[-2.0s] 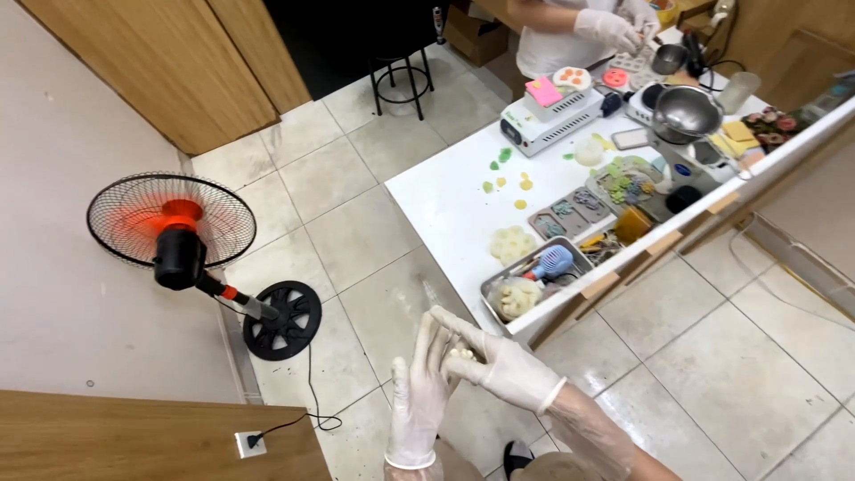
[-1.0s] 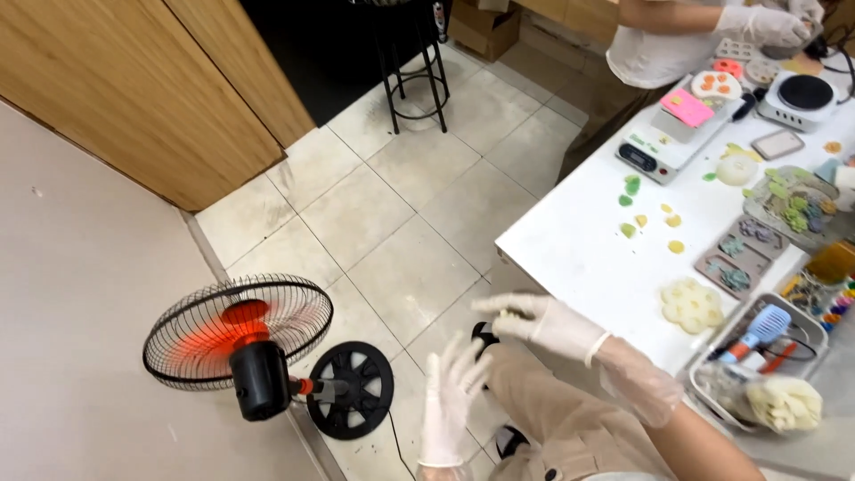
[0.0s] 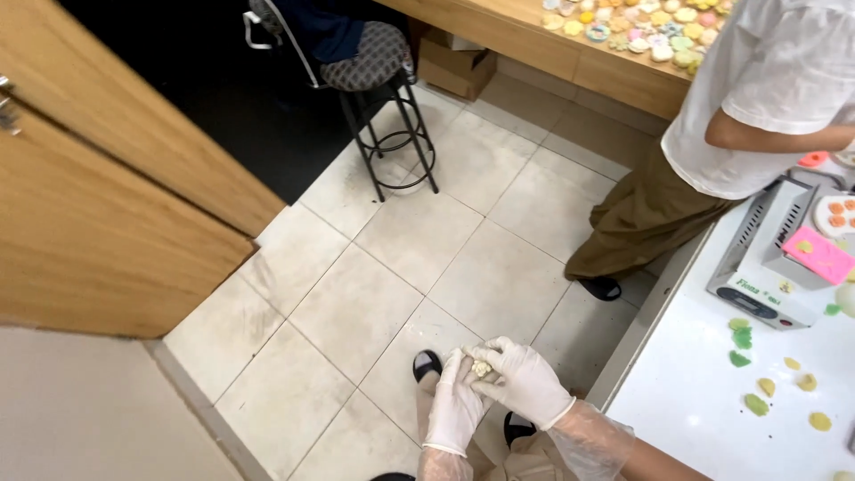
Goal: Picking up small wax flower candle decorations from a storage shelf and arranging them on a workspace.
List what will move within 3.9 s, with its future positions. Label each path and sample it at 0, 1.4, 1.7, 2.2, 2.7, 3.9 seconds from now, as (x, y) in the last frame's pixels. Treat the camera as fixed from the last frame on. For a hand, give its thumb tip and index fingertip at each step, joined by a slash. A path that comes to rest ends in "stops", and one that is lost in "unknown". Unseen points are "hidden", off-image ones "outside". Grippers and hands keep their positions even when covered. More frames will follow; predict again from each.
small cream wax flower: (481, 367) (431, 144) (469, 57) (537, 39) hidden outside
left hand: (452, 354)/(481, 347) (435, 176)/(443, 173) (468, 93)/(474, 95) (531, 73)/(536, 79) outside/(553, 2) outside/(549, 0)
right hand: (473, 390)/(464, 350) (414, 142)/(419, 133) (460, 65)/(467, 53) (523, 46)/(535, 43) outside outside

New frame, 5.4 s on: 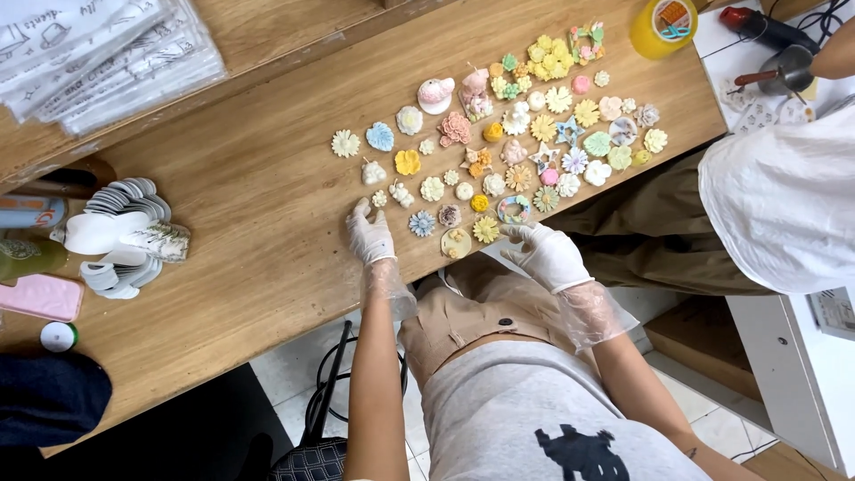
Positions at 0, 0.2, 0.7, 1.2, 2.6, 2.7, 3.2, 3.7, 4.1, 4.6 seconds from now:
left hand: (381, 214)/(365, 200) (378, 221)/(359, 209) (338, 285)/(316, 284) (386, 357)/(373, 362) outside outside outside outside outside outside
right hand: (503, 256)/(501, 229) (497, 259)/(496, 233) (453, 285)/(443, 265) (438, 263)/(414, 252) outside outside outside outside outside outside

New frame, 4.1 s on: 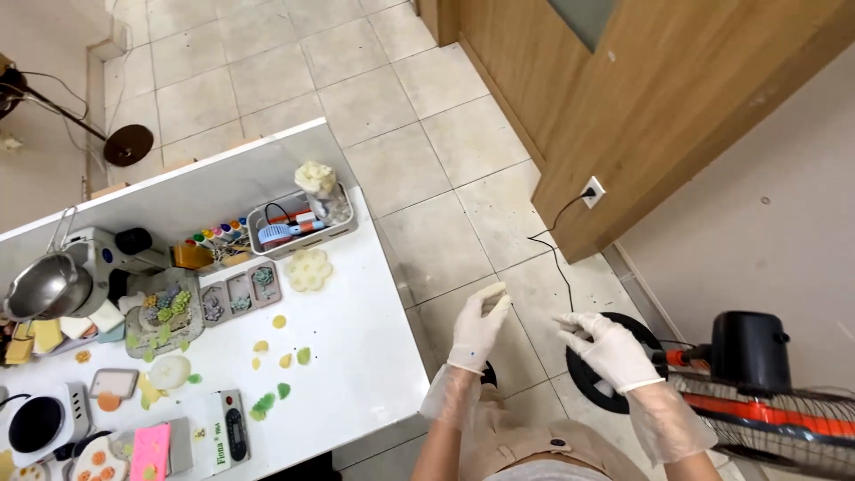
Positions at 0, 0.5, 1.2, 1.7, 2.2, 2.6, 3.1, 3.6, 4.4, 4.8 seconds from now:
left hand: (504, 301)/(497, 288) (446, 261)/(439, 255) (451, 170)/(441, 171) (433, 152)/(424, 155) (369, 74)/(365, 76) (337, 53)/(336, 58) outside outside outside outside
right hand: (560, 338)/(557, 320) (489, 261)/(480, 250) (507, 133)/(496, 131) (481, 114)/(472, 114) (424, 65)/(418, 61) (388, 37)/(386, 38) outside outside outside outside

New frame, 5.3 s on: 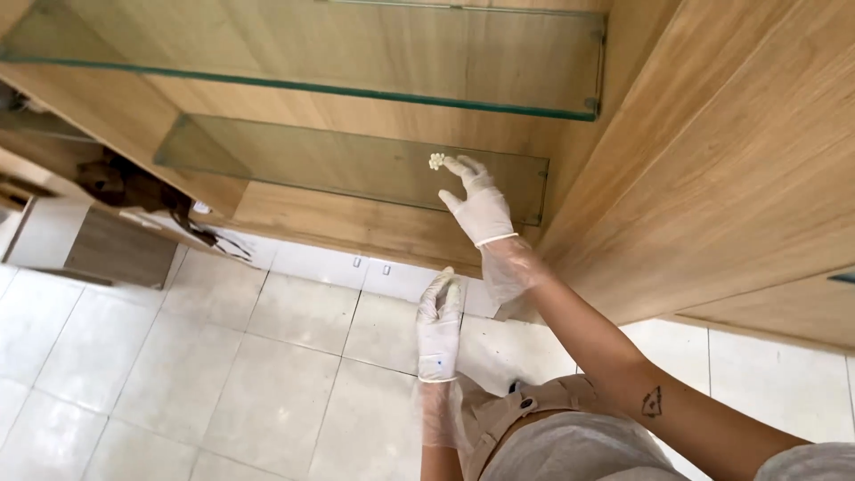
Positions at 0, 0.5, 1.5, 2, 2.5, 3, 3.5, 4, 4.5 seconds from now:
small cream wax flower: (436, 162) (444, 157) outside outside outside outside outside outside outside
left hand: (455, 294)/(447, 276) (420, 271)/(423, 257) outside outside outside outside outside outside outside
right hand: (441, 198)/(447, 164) (431, 165)/(441, 139) outside outside outside outside outside outside outside

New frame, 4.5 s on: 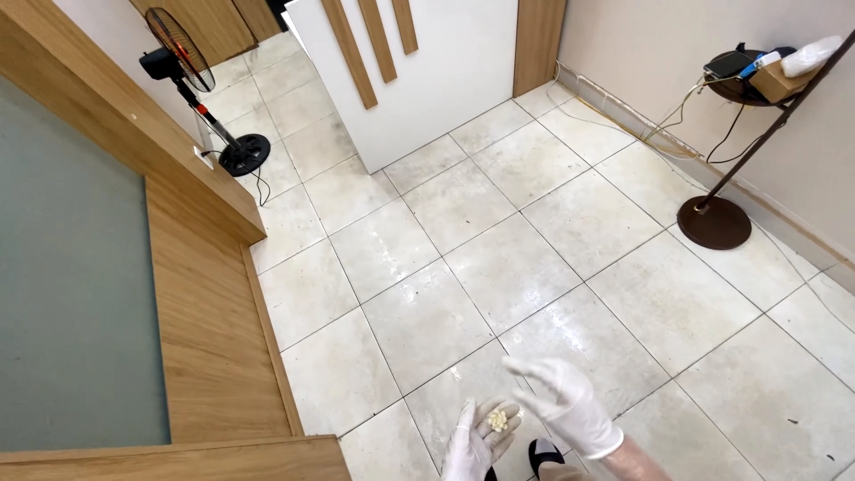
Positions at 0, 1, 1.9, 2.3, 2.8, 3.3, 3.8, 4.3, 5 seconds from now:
small cream wax flower: (497, 420) (516, 394) (388, 307) (370, 257) (339, 167) (346, 129) (306, 104) (249, 83) (225, 75)
left hand: (466, 402)/(498, 399) (480, 389)/(507, 380) (359, 303)/(389, 298) (355, 265)/(388, 269) (325, 183)/(352, 185) (331, 141)/(355, 144) (295, 115)/(319, 120) (247, 98)/(270, 102) (221, 92)/(242, 93)
right hand: (509, 413)/(503, 375) (531, 414)/(511, 383) (367, 289)/(353, 273) (367, 273)/(360, 248) (337, 176)/(329, 164) (344, 137)/(336, 125) (307, 112)/(299, 101) (248, 89)/(240, 79) (225, 80)/(217, 74)

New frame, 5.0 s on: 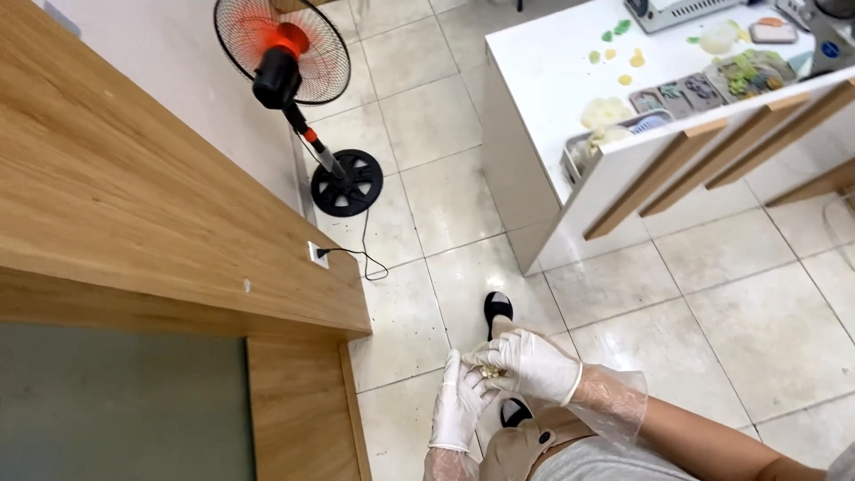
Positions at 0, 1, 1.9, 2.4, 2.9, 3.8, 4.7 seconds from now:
small cream wax flower: (489, 371) hidden outside outside outside outside outside
left hand: (451, 354)/(484, 350) (385, 35)/(413, 45) outside outside outside outside outside
right hand: (489, 388)/(471, 359) (399, 51)/(388, 12) outside outside outside outside outside

